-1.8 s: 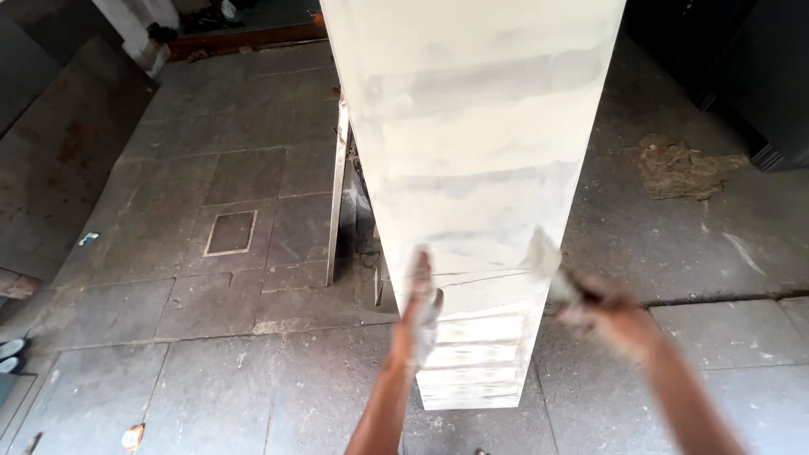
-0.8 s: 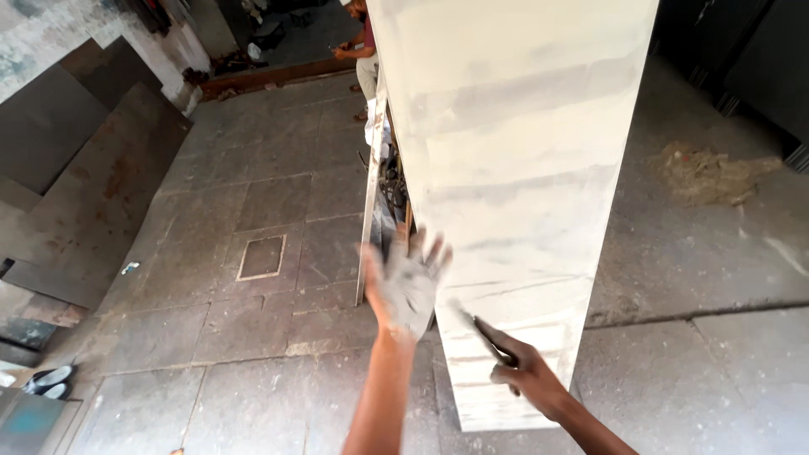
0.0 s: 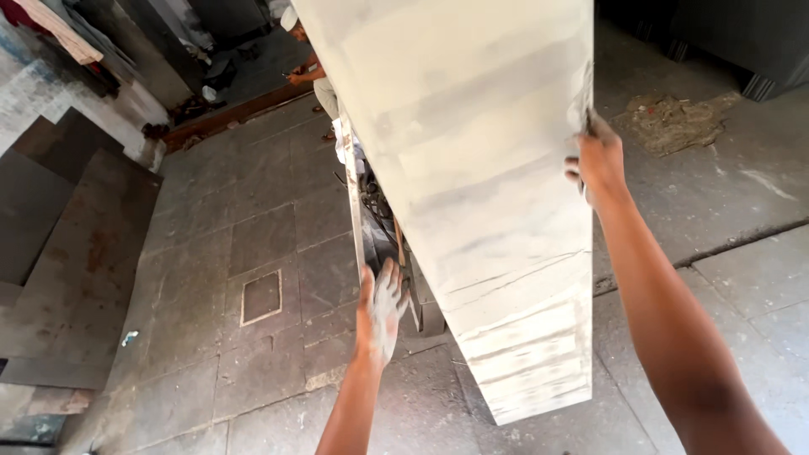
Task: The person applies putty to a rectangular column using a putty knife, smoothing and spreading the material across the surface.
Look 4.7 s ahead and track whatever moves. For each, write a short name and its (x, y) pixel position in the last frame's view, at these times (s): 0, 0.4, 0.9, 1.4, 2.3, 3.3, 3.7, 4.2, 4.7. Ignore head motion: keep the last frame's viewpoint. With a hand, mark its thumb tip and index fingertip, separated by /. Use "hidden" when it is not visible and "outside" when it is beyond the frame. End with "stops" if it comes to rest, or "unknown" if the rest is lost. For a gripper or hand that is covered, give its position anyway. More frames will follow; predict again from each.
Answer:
wide metal putty knife: (587, 116) (458, 150) (329, 266) (411, 318) (601, 88) (510, 302) (513, 308) (558, 124) (519, 323)
left hand: (363, 274)/(387, 264) (272, 381)/(312, 356) (246, 305)/(251, 275) (229, 327)/(284, 269) (304, 340)/(341, 277) (453, 307)/(425, 241) (338, 322)/(391, 258) (362, 338)/(413, 283) (483, 289)/(488, 281)
right hand: (576, 141)/(589, 111) (416, 175)/(466, 145) (333, 295)/(348, 244) (443, 338)/(399, 308) (635, 106)/(598, 100) (543, 364)/(511, 312) (539, 333)/(504, 293) (569, 173)/(551, 121) (548, 356)/(520, 336)

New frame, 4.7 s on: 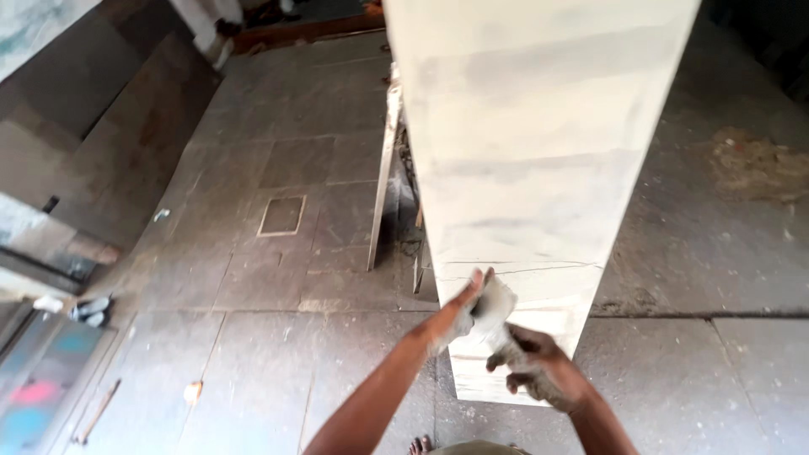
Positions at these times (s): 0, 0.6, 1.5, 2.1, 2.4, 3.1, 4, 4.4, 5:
wide metal putty knife: (496, 318) (448, 311) (603, 375) (545, 290) (473, 278) (384, 368) (444, 245) (553, 248) (542, 400)
left hand: (468, 274)/(481, 270) (387, 292)/(396, 229) (439, 318)/(455, 323) (314, 387)/(337, 393) (267, 437)/(292, 437) (348, 332)/(356, 304) (280, 358)/(317, 326) (319, 367)/(350, 334) (497, 367)/(500, 356)
right hand: (510, 356)/(494, 331) (455, 361)/(446, 321) (607, 384)/(587, 372) (517, 303)/(557, 283) (444, 283)/(482, 286) (381, 393)/(376, 376) (469, 266)/(447, 253) (573, 270)/(556, 250) (563, 423)/(546, 403)

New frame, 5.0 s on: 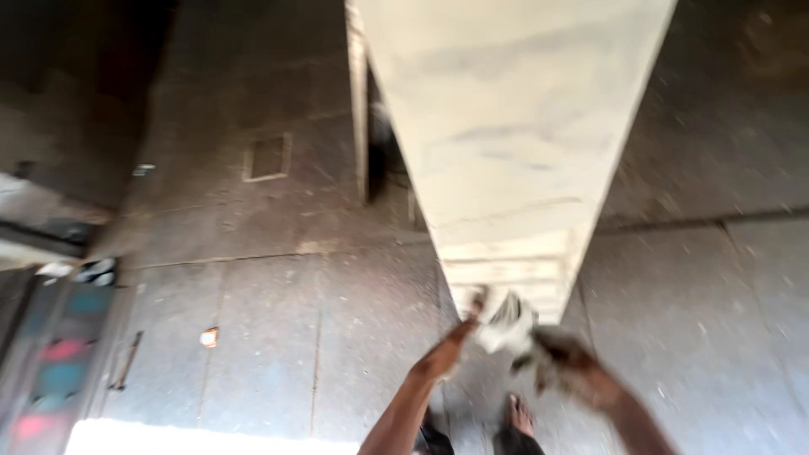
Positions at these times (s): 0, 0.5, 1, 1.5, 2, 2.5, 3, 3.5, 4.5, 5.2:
wide metal putty knife: (518, 331) (456, 313) (427, 346) (456, 377) (597, 230) (502, 224) (384, 222) (389, 329) (558, 174) (487, 347)
left hand: (464, 305)/(472, 291) (363, 291)/(370, 223) (261, 269)/(331, 214) (471, 276)/(482, 297) (374, 292)/(394, 310) (282, 365)/(297, 372) (275, 326)/(285, 322) (324, 281)/(344, 249) (324, 287)/(352, 261) (471, 282)/(493, 282)
right hand: (538, 353)/(523, 333) (469, 376)/(460, 320) (428, 379)/(430, 329) (473, 411)/(469, 371) (586, 248)/(602, 224) (472, 242)/(509, 220) (373, 239)/(392, 226) (390, 354)/(387, 330) (571, 199)/(553, 181) (507, 382)/(486, 360)

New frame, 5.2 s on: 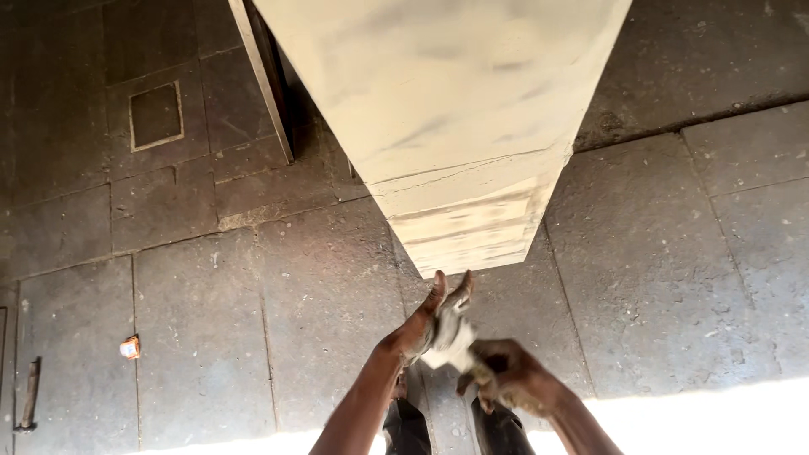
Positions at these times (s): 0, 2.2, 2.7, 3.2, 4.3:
wide metal putty knife: (458, 349) hidden (600, 229) (519, 301) (557, 173)
left hand: (433, 278)/(460, 265) (348, 313)/(396, 284) (434, 257)/(475, 237) (510, 254)/(507, 244) (283, 330)/(300, 339)

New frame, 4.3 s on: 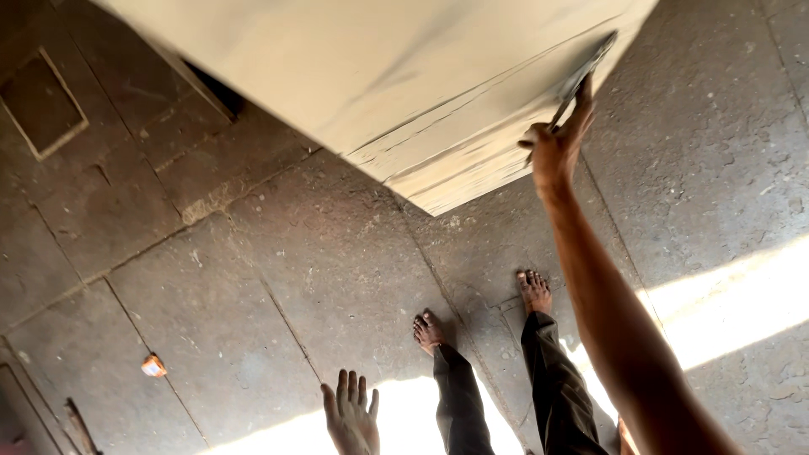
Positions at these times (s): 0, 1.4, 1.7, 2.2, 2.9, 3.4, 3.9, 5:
wide metal putty knife: (582, 78) (360, 379) (387, 173) (476, 93) (577, 312) (523, 437) (506, 329) (402, 401)
left hand: (320, 388)/(343, 372) (210, 418)/(240, 336) (225, 408)/(263, 323) (282, 389)/(312, 319) (500, 351)/(497, 273) outside/(367, 391) outside/(301, 380) (325, 408)/(368, 329)
right hand: (532, 132)/(582, 75) (388, 386)/(350, 355) (439, 206)/(389, 194) (519, 114)/(474, 104) (625, 350)/(584, 294) outside/(529, 453) (517, 347)/(481, 330) (439, 449)/(411, 377)

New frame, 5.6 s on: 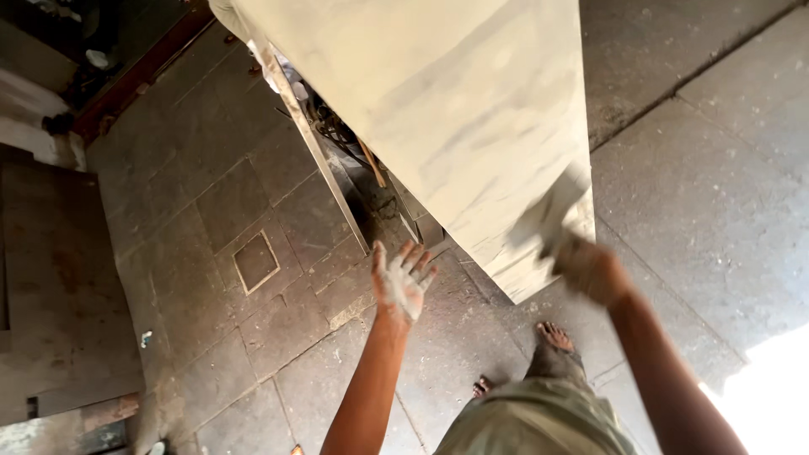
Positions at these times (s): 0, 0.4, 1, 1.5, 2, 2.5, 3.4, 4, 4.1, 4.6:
wide metal putty knife: (554, 217) (567, 61) (422, 140) (355, 272) (431, 253) (381, 136) (538, 223) (458, 264) (460, 283) (476, 317)
left hand: (376, 244)/(410, 244) (344, 287)/(372, 275) (315, 423)/(340, 404) (291, 308)/(280, 261) (283, 320)/(299, 252) (296, 349)/(309, 290) (483, 214)/(492, 185) (389, 297)/(357, 218) (340, 308)/(334, 228) (335, 273)/(380, 230)
right hand: (565, 249)/(544, 243) (565, 100)/(574, 51) (385, 185)/(433, 138) (390, 315)/(366, 261) (467, 265)/(424, 241) (428, 132)/(398, 136) (578, 247)/(541, 227) (494, 309)/(459, 277) (491, 316)/(457, 279) (508, 320)/(477, 301)

